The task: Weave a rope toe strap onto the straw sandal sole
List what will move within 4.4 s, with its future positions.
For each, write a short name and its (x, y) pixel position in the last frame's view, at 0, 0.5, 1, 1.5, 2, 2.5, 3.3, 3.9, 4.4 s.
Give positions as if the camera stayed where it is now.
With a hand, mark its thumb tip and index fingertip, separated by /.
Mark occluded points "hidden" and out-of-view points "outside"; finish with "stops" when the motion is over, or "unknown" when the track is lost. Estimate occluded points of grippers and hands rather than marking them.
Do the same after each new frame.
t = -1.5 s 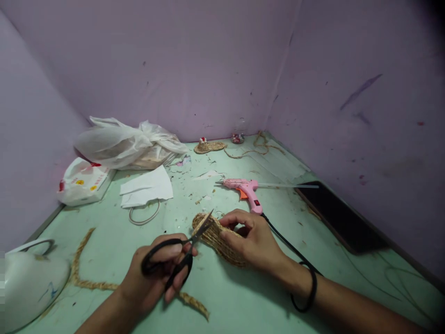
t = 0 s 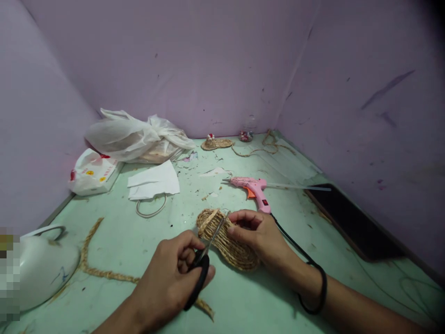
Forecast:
black-handled scissors: (206, 250) (206, 251) (202, 252) (200, 255) (196, 255) (194, 253) (199, 250) (203, 255) (204, 254)
left hand: (210, 267)/(202, 261) (202, 271)/(198, 260) (211, 264)/(209, 261) (190, 273)/(196, 266) (189, 276)/(193, 274) (183, 270)/(192, 259) (188, 265)/(197, 247) (196, 266)/(203, 252) (199, 263)/(206, 253)

